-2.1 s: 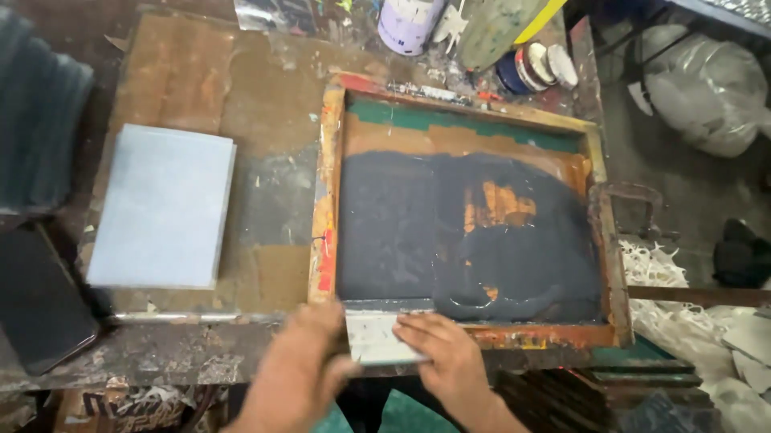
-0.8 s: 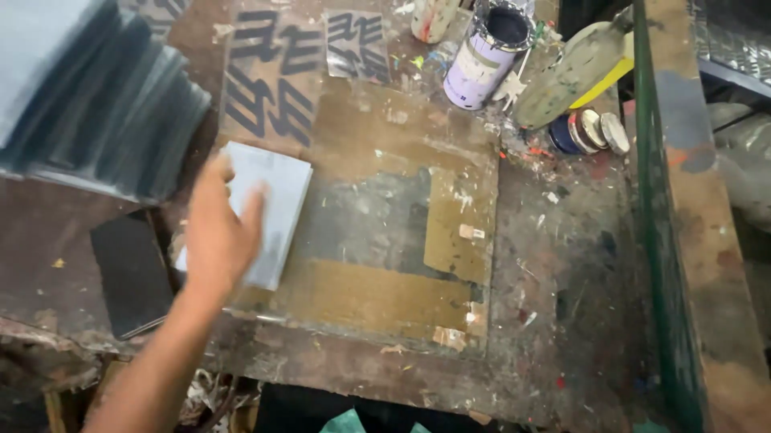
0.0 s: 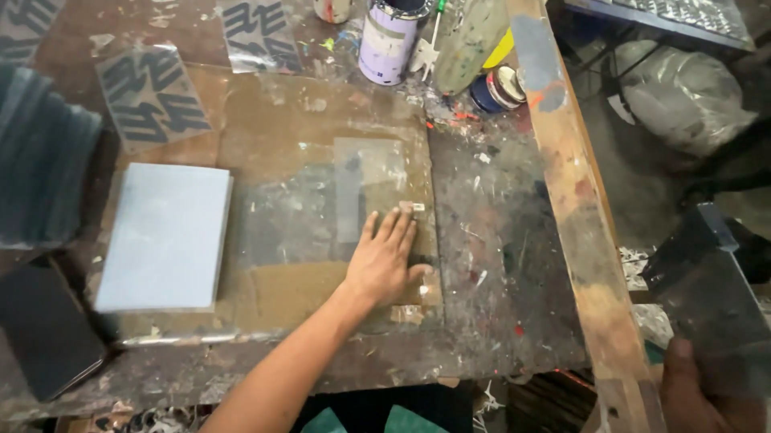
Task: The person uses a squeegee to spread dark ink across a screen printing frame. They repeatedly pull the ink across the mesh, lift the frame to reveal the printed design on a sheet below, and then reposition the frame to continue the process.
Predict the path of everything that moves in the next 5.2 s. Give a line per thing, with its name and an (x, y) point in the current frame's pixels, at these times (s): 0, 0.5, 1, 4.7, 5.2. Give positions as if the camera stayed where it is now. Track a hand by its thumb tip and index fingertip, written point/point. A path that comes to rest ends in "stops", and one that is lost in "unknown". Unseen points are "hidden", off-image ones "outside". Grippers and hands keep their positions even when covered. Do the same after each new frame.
wooden screen printing frame: (578, 216) (546, 234) (449, 242) hidden hidden
flat squeegee: (711, 295) (638, 291) (397, 336) hidden hidden
clear plastic sheet: (371, 192) (375, 257) hidden (248, 78) (248, 78)
clear plastic sheet: hidden hidden hidden (118, 264) (324, 254)
left hand: (427, 269)/(410, 219) (414, 348)/(410, 297) (316, 295)/(294, 275) (207, 304)/(151, 272) (390, 340)/(367, 282)
right hand: (712, 353)/(727, 335) (626, 366)/(635, 345) (437, 354)/(415, 326) unknown

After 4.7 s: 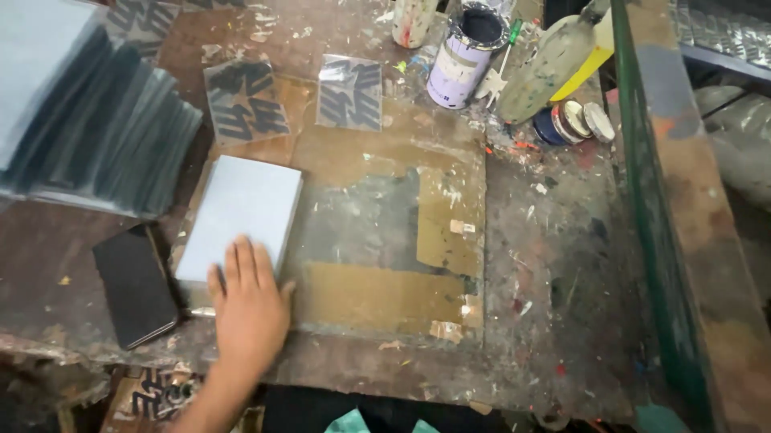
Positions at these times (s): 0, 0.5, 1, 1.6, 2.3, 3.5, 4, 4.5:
wooden screen printing frame: hidden hidden hidden (522, 273) (521, 259) hidden hidden (678, 267)
flat squeegee: hidden hidden hidden (476, 360) (447, 257) hidden hidden outside
clear plastic sheet: (239, 226) (400, 264) (454, 270) hidden hidden (504, 315) (396, 96) (386, 80)
left hand: (295, 279)/(260, 239) (445, 359)/(434, 298) (487, 388)/(480, 318) (382, 284)/(376, 262) (430, 286)/(428, 259) (499, 320)/(498, 312) (348, 166)/(333, 155) (304, 303)/(317, 279)

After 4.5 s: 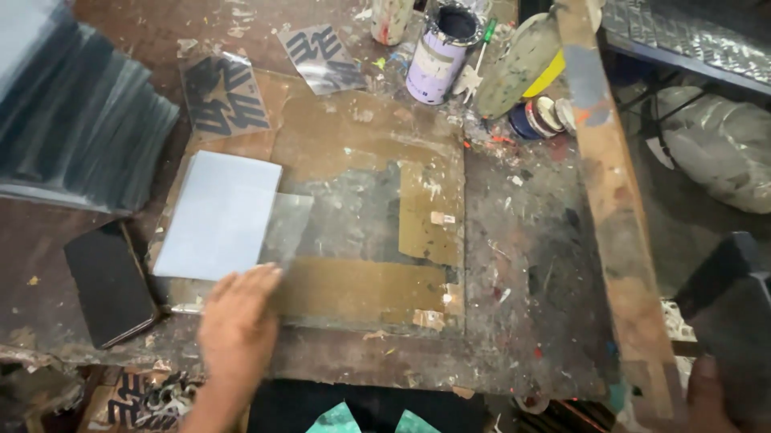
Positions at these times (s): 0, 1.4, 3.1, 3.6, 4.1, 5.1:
wooden screen printing frame: (614, 216) (475, 242) (488, 221) (505, 217) (517, 214) (442, 255)
flat squeegee: (729, 313) (454, 332) (582, 310) (602, 306) (616, 303) (561, 323)
clear plastic sheet: (275, 238) hidden hidden (355, 220) (182, 56) (182, 56)
left hand: (267, 297)/(278, 271) (348, 280)/(332, 259) (429, 335)/(408, 277) (313, 255)/(310, 253) (373, 272)/(373, 235) (520, 81)/(493, 26)
right hand: (729, 396)/(737, 385) (492, 365)/(471, 329) (571, 341)/(588, 325) unknown

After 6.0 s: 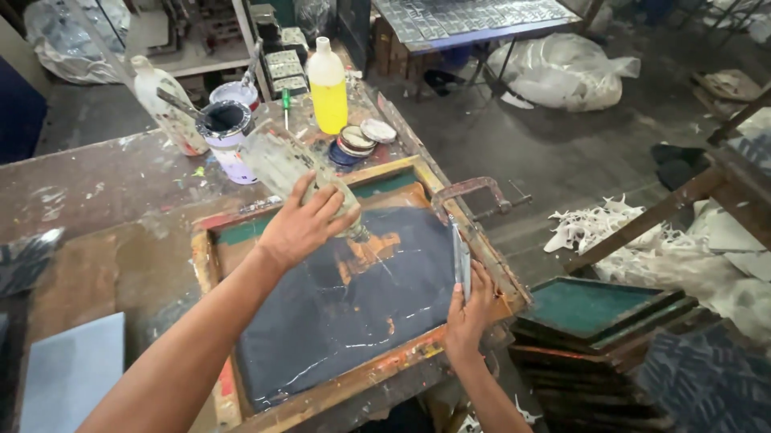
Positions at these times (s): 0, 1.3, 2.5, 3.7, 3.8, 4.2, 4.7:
wooden screen printing frame: (352, 295) (352, 295) (366, 261) (344, 290) (336, 292) (343, 290) (347, 288)
flat squeegee: (460, 259) (483, 268) (443, 242) (394, 241) (415, 264) (436, 268) (402, 279)
paint-smeared clear plastic bottle: (301, 178) (288, 101) (211, 177) stops
left hand: (326, 222)/(357, 204) (311, 126)/(268, 89) (264, 395)/(225, 387) (197, 373)/(201, 358) (190, 377)/(195, 358) (206, 372)/(205, 356) (207, 372)/(204, 355)
right hand: (459, 285)/(467, 262) (475, 297)/(494, 284) (434, 246)/(438, 250) (419, 253)/(411, 241) (445, 276)/(415, 254) (422, 269)/(432, 277) (391, 278)/(405, 285)

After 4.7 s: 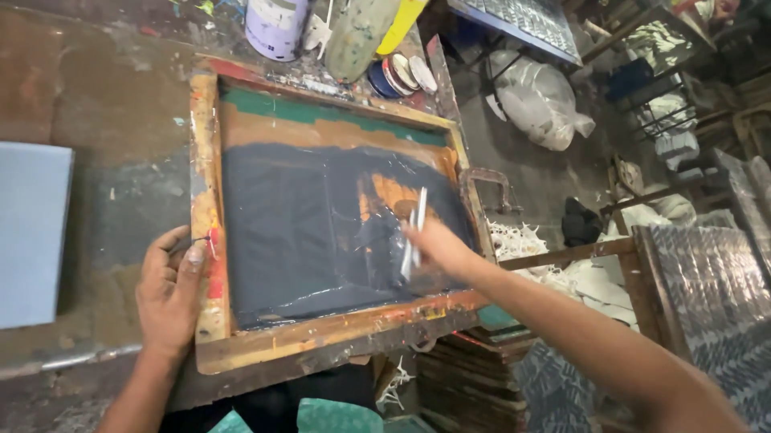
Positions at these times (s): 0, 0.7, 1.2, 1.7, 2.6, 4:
wooden screen printing frame: (337, 216) (351, 216) (352, 217) (358, 219) (346, 224) (355, 224)
flat squeegee: (413, 235) (390, 206) (361, 206) (370, 287) (470, 251) (422, 239)
left hand: (198, 251)/(188, 229) (206, 253)/(193, 233) (205, 256)/(194, 236) (209, 254)/(200, 235) (218, 246)/(210, 227) (224, 244)/(216, 225)
right hand: (406, 230)/(410, 241) (399, 226)/(403, 221) (393, 211)/(366, 193) (396, 316)/(374, 282) (460, 255)/(465, 240) (410, 228)/(413, 239)

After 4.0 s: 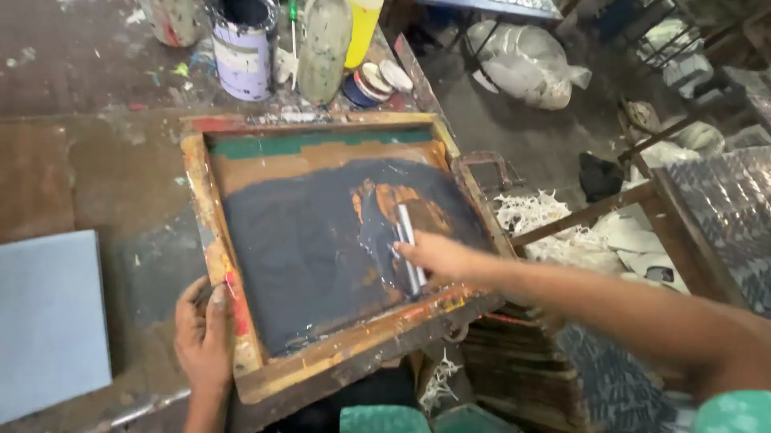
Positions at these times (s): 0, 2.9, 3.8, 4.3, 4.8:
wooden screen printing frame: (343, 247) hidden (349, 235) (347, 221) (347, 221)
flat squeegee: (408, 248) hidden (308, 279) (280, 271) (304, 348)
left hand: (217, 293)/(207, 277) (368, 320)/(362, 286) (229, 284)/(207, 262) (260, 313)/(258, 279) (226, 339)/(191, 312)

